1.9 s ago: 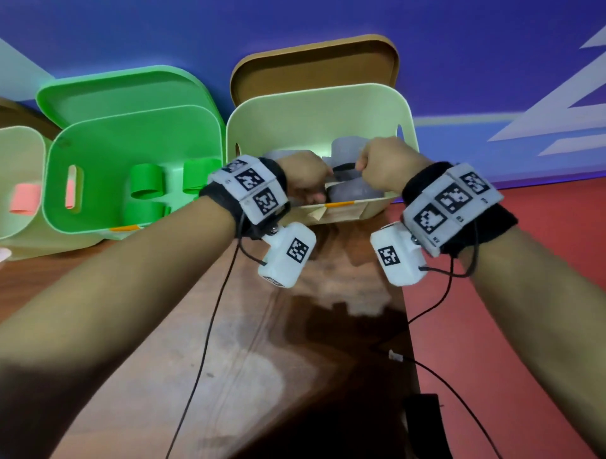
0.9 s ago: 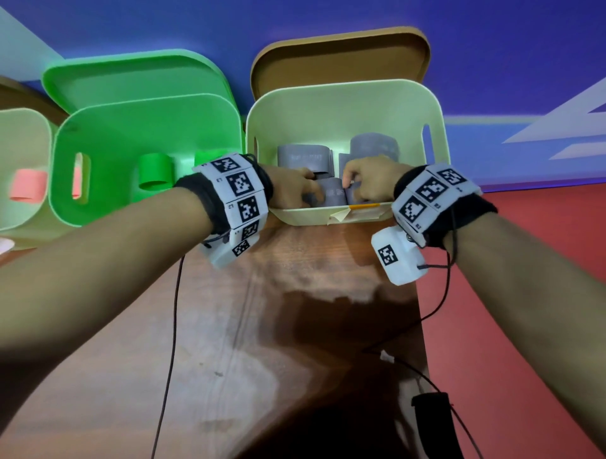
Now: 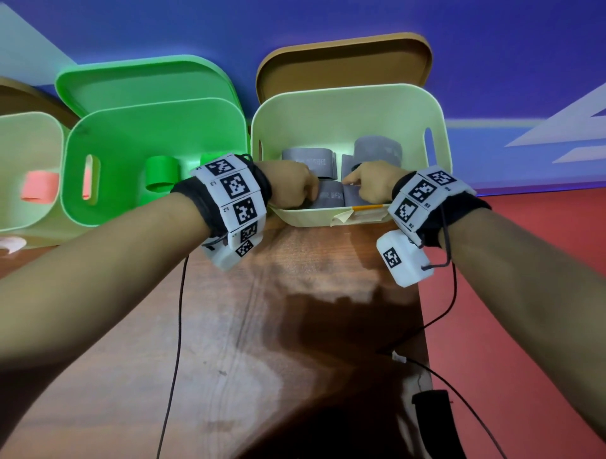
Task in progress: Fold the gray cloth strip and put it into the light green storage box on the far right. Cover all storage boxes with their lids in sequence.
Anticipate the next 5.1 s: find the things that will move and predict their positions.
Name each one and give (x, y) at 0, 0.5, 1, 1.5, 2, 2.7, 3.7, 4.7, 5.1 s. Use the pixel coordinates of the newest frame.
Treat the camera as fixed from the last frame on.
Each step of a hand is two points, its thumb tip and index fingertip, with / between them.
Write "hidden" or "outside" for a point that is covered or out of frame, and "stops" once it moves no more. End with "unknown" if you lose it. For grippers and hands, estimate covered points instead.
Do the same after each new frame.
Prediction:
folded gray cloth strip: (327, 194) (319, 197) (319, 197) (318, 198) (312, 203) (314, 195) (314, 195) (314, 195) hidden
brown lid: (344, 65) (344, 65) (344, 65) (344, 65) (344, 65) (344, 65) (345, 68) (354, 130) (352, 141)
left hand: (302, 190)/(314, 200) (306, 117)/(316, 123) (287, 68)/(297, 68) (267, 131)/(291, 110) (263, 112)/(286, 94) (265, 109)/(285, 93) (265, 60)/(266, 54) (288, 184)/(281, 152) (290, 207)/(292, 167)
right hand: (366, 185)/(341, 180) (391, 124)/(356, 132) (333, 166)/(322, 167) (298, 192)/(281, 194) (286, 201)/(278, 200) (326, 158)/(299, 163) (426, 48)/(427, 51) (446, 140)/(444, 90) (433, 164)/(420, 127)

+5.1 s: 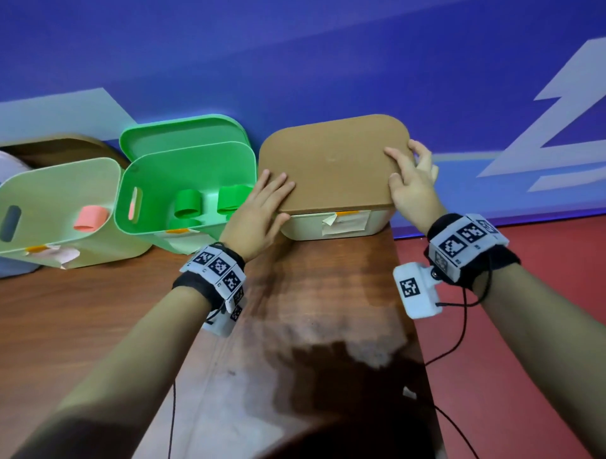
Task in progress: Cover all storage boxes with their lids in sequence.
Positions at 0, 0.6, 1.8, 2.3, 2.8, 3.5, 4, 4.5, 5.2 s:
brown lid: (334, 164) (329, 165) (330, 156) (348, 155) (351, 158) (341, 159) stops
light green storage box with gray strips: (336, 216) (336, 216) (333, 210) (346, 209) (348, 211) (336, 211) stops
left hand: (289, 213)/(290, 185) (290, 219)/(288, 196) (276, 181)/(272, 161) (283, 186)/(282, 164) (288, 189)/(292, 186) (338, 178)/(330, 147) (333, 179)/(322, 149) (234, 162)/(243, 149) (128, 139)/(122, 156)
right hand: (397, 177)/(384, 152) (387, 179)/(378, 154) (381, 169)/(404, 143) (404, 167)/(422, 140) (400, 170)/(422, 144) (377, 128)/(390, 95) (359, 152)/(372, 124) (311, 153)/(312, 138) (229, 117)/(253, 123)

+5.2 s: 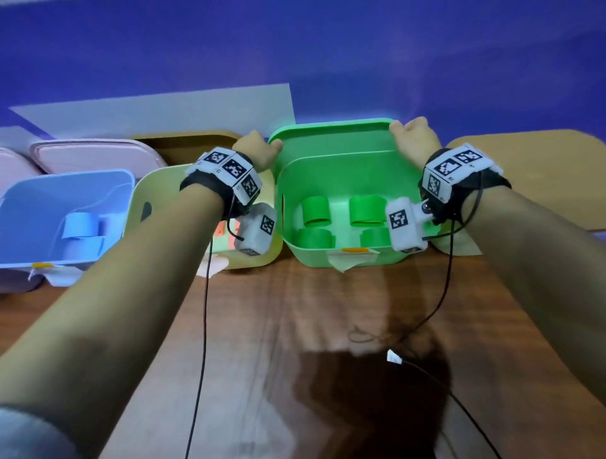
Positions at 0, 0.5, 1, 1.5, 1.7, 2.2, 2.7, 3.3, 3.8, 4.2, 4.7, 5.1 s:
bright green lid: (336, 138) (343, 130) (345, 152) (359, 182) (355, 194) (354, 202) (356, 199) stops
brown lid: (187, 149) (187, 149) (187, 149) (187, 149) (187, 149) (187, 149) (187, 149) (187, 149) (187, 149) (187, 149) (198, 148) (205, 146)
left hand: (279, 140)/(264, 157) (270, 117)/(262, 129) (264, 158)/(268, 151) (284, 229)/(292, 206) (283, 242)/(289, 226) (283, 246)/(284, 240) (338, 226)/(343, 194) (338, 229)/(342, 194) (280, 207)/(288, 181) (140, 177)/(150, 165) (139, 145)/(155, 133) (139, 128)/(151, 124)
right hand: (396, 123)/(410, 130) (414, 103)/(421, 108) (440, 129)/(451, 133) (441, 212)/(456, 163) (425, 221)/(435, 183) (414, 231)/(420, 196) (421, 222)/(422, 194) (382, 191)/(401, 159) (373, 191)/(371, 167) (259, 173)/(263, 156) (212, 140)/(215, 127) (218, 117)/(231, 117)

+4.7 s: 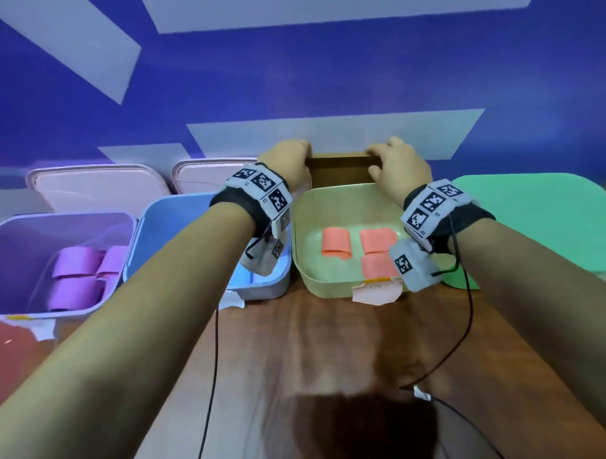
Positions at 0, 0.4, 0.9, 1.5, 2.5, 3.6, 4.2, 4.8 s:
brown lid: (339, 169) (351, 168) (382, 145) (390, 217) (374, 225) (377, 225) (371, 225) (370, 231)
left hand: (298, 165)/(306, 153) (303, 149)/(308, 145) (326, 130)/(330, 119) (337, 263)/(337, 249) (326, 251)/(305, 237) (336, 275)/(317, 226) (334, 278)/(325, 253) (362, 248)/(356, 210)
right hand: (374, 162)/(370, 149) (393, 140)/(396, 140) (466, 117)/(459, 110) (455, 240)/(455, 234) (445, 231)/(447, 221) (441, 239)/(452, 205) (433, 231)/(434, 207) (393, 193)/(402, 170)

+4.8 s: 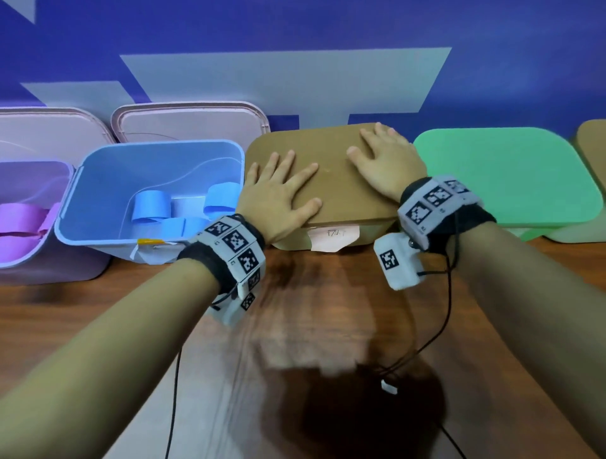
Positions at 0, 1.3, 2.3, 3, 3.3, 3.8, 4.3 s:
pale pink lid: (190, 123) (190, 123) (183, 124) (138, 132) (148, 180) (146, 189) (153, 189)
left hand: (319, 200)/(316, 162) (254, 157)/(264, 144) (119, 109)/(125, 117) (46, 144)/(58, 133) (72, 229)/(83, 218) (74, 244)/(88, 237) (86, 242)/(107, 237)
right hand: (354, 143)/(367, 121) (319, 137)/(314, 133) (255, 111)/(246, 109) (233, 151)/(230, 125) (228, 206)/(240, 173) (227, 209)/(230, 185) (231, 220)/(234, 192)

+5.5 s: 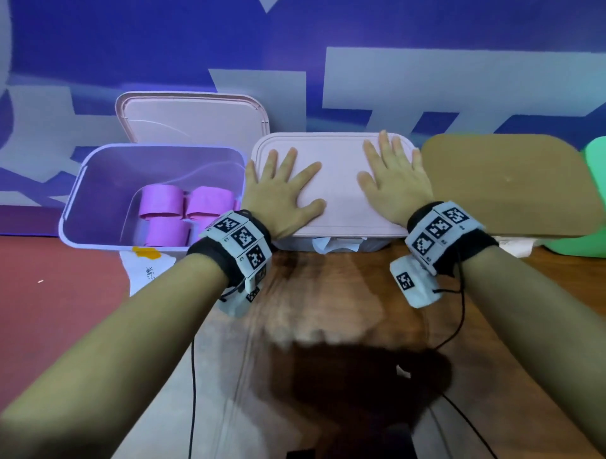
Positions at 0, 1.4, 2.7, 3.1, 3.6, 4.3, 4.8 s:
pale pink lid: (192, 119) (192, 119) (151, 105) (122, 135) (135, 193) (144, 201) (154, 190)
left hand: (323, 202)/(317, 162) (289, 231)/(282, 189) (75, 87)/(83, 116) (43, 132)/(45, 137) (74, 234)/(52, 228) (89, 246)/(83, 238) (150, 206)/(145, 168)
right hand: (361, 175)/(365, 143) (385, 200)/(374, 174) (243, 82)/(244, 92) (235, 128)/(225, 134) (237, 218)/(238, 191) (221, 249)/(224, 243) (214, 220)/(217, 214)

